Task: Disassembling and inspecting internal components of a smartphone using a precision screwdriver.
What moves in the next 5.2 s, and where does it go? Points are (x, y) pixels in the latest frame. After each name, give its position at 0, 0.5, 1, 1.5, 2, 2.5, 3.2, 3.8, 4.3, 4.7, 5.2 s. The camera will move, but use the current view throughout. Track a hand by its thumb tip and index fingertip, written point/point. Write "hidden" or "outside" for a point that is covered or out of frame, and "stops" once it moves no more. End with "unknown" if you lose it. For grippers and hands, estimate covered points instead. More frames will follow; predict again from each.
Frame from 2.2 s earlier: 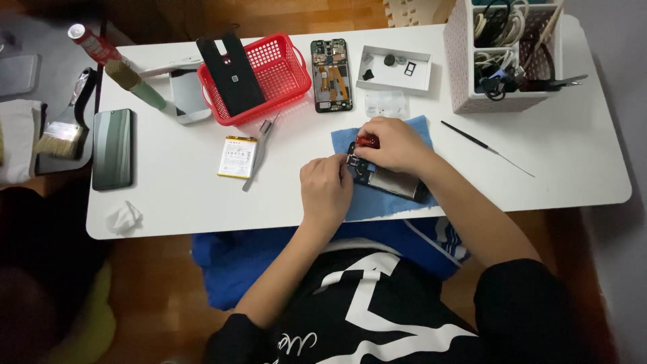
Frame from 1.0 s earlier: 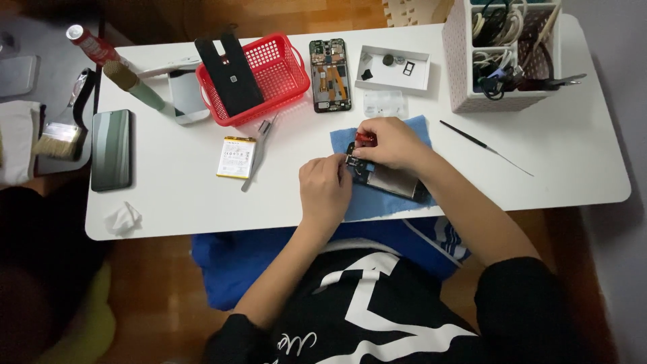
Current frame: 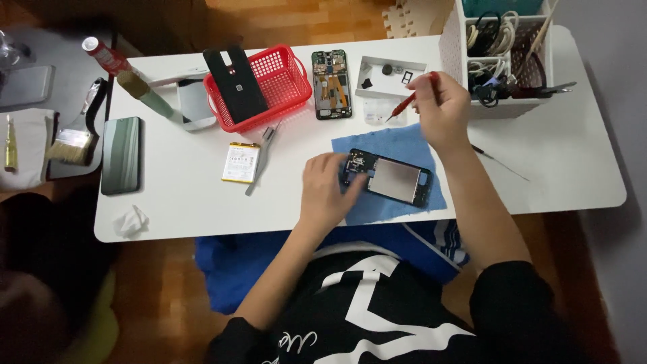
red precision screwdriver: (408, 101) (403, 93) (398, 102) (398, 100) (394, 102) (397, 102) (395, 102) (399, 125) (384, 143) stops
opened black smartphone with silver battery bay: (387, 177) (393, 168) (397, 162) (398, 181) stops
left hand: (363, 177)/(349, 157) (381, 189)/(358, 145) (384, 184)/(365, 147) (378, 207)/(368, 156) (379, 207)/(368, 159) (377, 207)/(367, 158) (378, 206)/(367, 158) (373, 209)/(365, 182) (374, 211)/(369, 188) stops
right hand: (420, 74)/(409, 88) (409, 70)/(407, 85) (391, 93)/(399, 97) (392, 93)/(399, 98) (391, 92)/(396, 99) (391, 91)/(396, 97) (390, 90)/(396, 98) (410, 101)/(404, 116) (384, 123)/(384, 139) stops

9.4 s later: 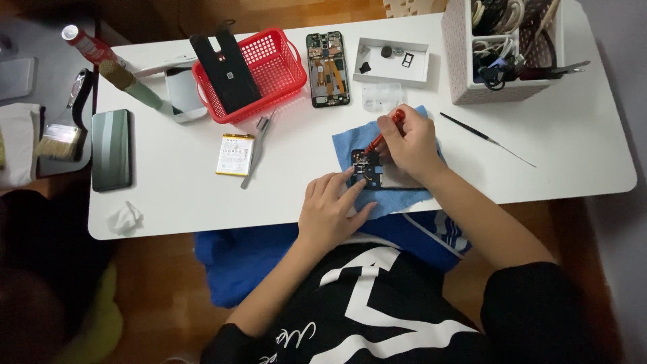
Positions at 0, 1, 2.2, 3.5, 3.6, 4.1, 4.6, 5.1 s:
red precision screwdriver: (382, 135) (372, 142) (354, 154) (360, 149) (359, 149) (356, 148) (361, 146) (366, 144)
right hand: (379, 113)/(384, 131) (354, 149)/(355, 120) (354, 144)/(341, 132) (352, 151)/(354, 139) (348, 149)/(350, 135) (347, 149)/(342, 135) (354, 141)/(347, 126) (356, 143)/(355, 118)

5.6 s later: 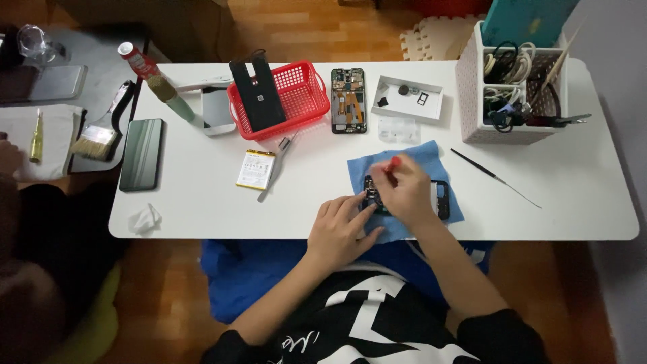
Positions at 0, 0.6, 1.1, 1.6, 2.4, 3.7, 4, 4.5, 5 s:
red precision screwdriver: (391, 167) (431, 123) (425, 130) (423, 130) (414, 150) (409, 159) stops
left hand: (380, 228)/(375, 207) (380, 229)/(376, 207) (380, 230)/(375, 207) (380, 228)/(374, 207) (371, 203)/(369, 186) (376, 184)/(374, 181) stops
right hand: (368, 166)/(374, 169) (436, 110)/(420, 123) (423, 120)/(415, 130) (420, 120)/(413, 129) (420, 129)/(405, 151) (410, 147)/(395, 163) (406, 152)/(393, 166) stops

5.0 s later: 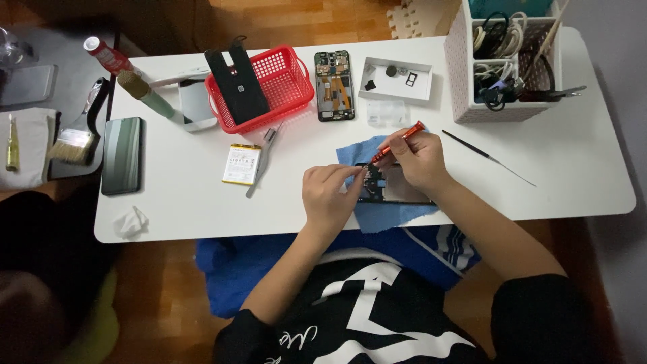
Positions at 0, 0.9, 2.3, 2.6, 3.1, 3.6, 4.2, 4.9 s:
red precision screwdriver: (395, 145) (394, 149) (386, 151) (384, 146) (378, 153) (374, 154) (374, 152) (376, 159)
left hand: (363, 172)/(360, 167) (364, 205)/(361, 197) stops
right hand: (390, 136)/(379, 149) (381, 144)/(382, 157) (368, 155)/(376, 162) (367, 160)/(385, 113) (366, 160)/(366, 136) (358, 160)/(355, 134) (370, 151)/(365, 132) (373, 151)/(360, 139)

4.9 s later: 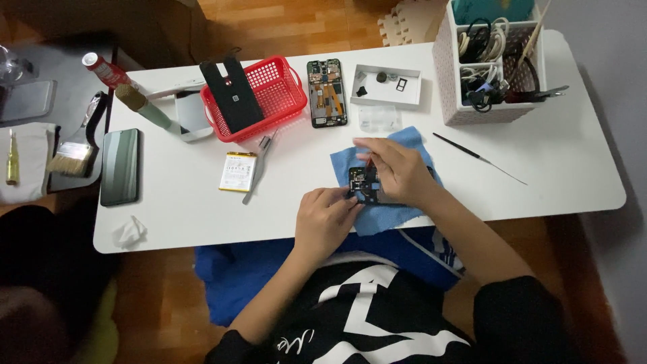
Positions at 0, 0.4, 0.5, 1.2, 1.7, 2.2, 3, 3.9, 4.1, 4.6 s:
red precision screwdriver: (370, 162) (399, 150) (409, 146) (379, 158) (379, 157) (376, 160) (374, 159) (372, 158) (381, 161) (382, 159)
right hand: (367, 155)/(354, 143) (395, 141)/(402, 130) (412, 132)/(423, 121) (375, 155)/(373, 142) (375, 155)/(372, 143) (371, 158)/(368, 147) (370, 157)/(366, 145) (367, 158)/(360, 139) (366, 160)/(364, 146) (370, 161)/(368, 136)

